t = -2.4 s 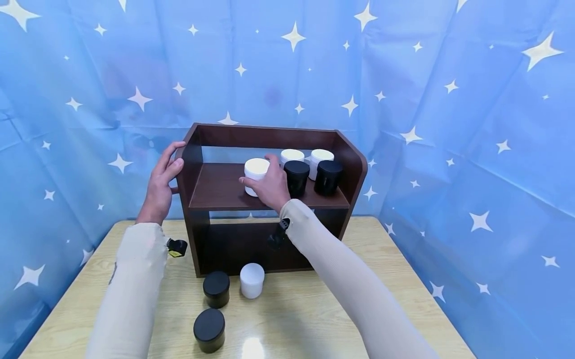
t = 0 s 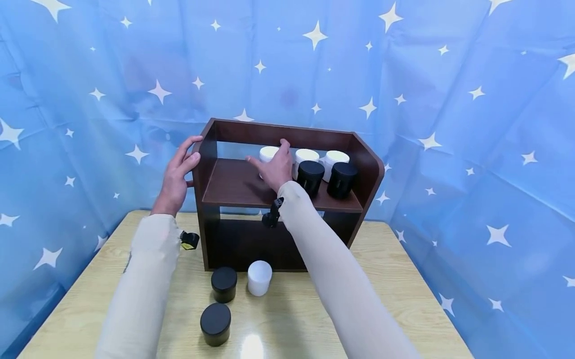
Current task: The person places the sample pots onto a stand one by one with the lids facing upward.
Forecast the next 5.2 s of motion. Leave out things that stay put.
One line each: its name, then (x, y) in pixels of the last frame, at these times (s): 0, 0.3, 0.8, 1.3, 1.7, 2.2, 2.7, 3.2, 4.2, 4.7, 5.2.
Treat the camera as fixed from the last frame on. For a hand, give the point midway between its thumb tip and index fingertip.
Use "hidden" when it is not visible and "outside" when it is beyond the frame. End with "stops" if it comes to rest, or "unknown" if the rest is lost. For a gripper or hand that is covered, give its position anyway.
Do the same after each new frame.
right hand: (272, 148) (274, 141) (269, 131) (271, 149) (270, 172) (263, 206) (261, 238) (263, 254) (259, 273) stops

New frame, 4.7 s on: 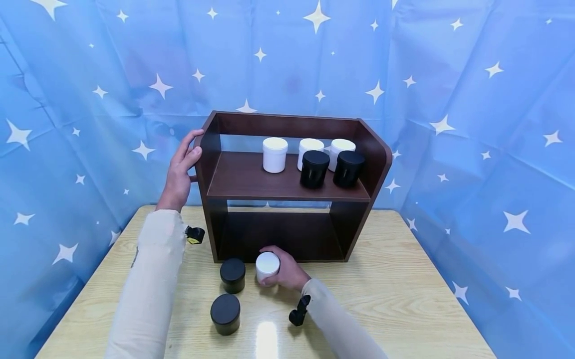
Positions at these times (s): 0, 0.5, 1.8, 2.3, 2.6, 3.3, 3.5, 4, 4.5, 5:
white sample pot: (268, 269) (268, 267) (272, 261) (273, 262) (274, 258) (275, 243) (276, 239) (277, 227) (276, 215) (274, 198)
right hand: (267, 268) (268, 267) (272, 260) (272, 261) (272, 257) (274, 241) (274, 237) (275, 224) (275, 211) (275, 194)

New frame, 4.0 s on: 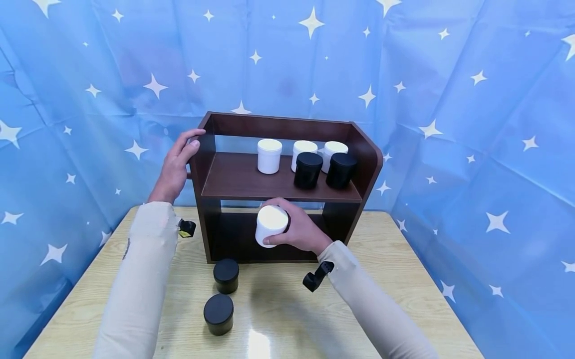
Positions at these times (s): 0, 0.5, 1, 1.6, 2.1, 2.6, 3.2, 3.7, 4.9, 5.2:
white sample pot: (271, 226) (271, 215) (270, 198) (274, 178) (273, 175) (271, 174) stops
right hand: (269, 224) (269, 211) (270, 194) (275, 170) (276, 165) (275, 166) (276, 165) (276, 165) (273, 151) (270, 158)

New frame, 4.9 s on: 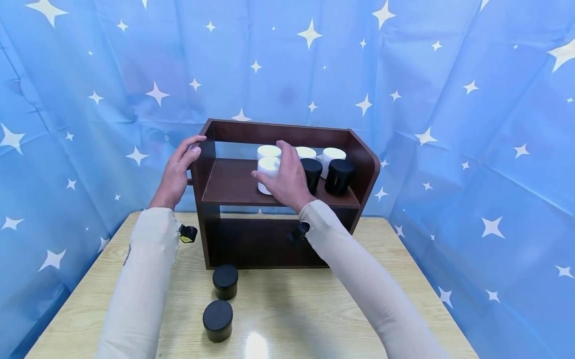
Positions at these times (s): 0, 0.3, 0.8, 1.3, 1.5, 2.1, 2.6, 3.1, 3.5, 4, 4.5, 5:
right hand: (273, 157) (270, 163) (262, 192) (249, 217) (246, 224) (228, 278) (226, 303) (222, 311) (219, 317) (215, 319) (215, 320) (216, 314)

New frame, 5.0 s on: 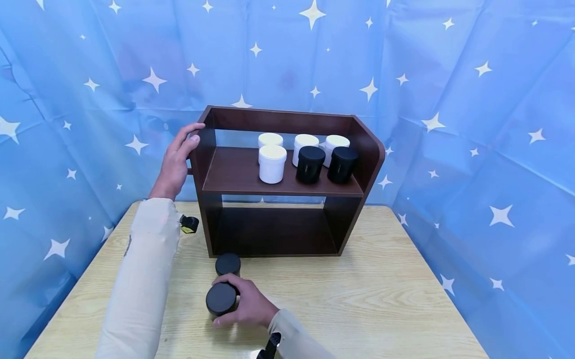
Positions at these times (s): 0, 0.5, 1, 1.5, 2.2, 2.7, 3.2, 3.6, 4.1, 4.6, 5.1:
black sample pot: (222, 303) (224, 295) (227, 283) (231, 271) (235, 243) (238, 226) (238, 206) (239, 191) (229, 176) (230, 169) (229, 165)
right hand: (219, 303) (220, 295) (223, 283) (227, 270) (232, 239) (236, 222) (236, 200) (238, 184) (228, 167) (233, 158) (235, 155)

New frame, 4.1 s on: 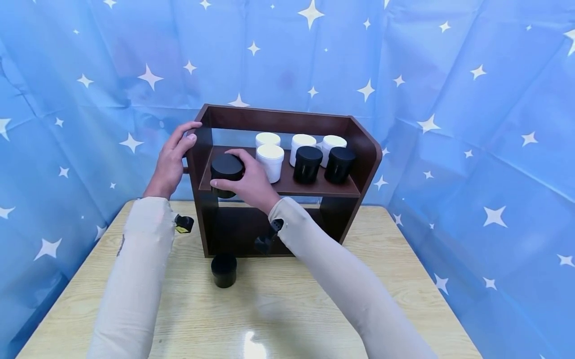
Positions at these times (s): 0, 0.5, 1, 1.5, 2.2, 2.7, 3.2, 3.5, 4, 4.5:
black sample pot: (226, 176) (227, 168) (226, 165) (228, 161) (227, 154) stops
right hand: (225, 167) (231, 158) (232, 155) (233, 152) (233, 150) (232, 147) (231, 139) (231, 135) stops

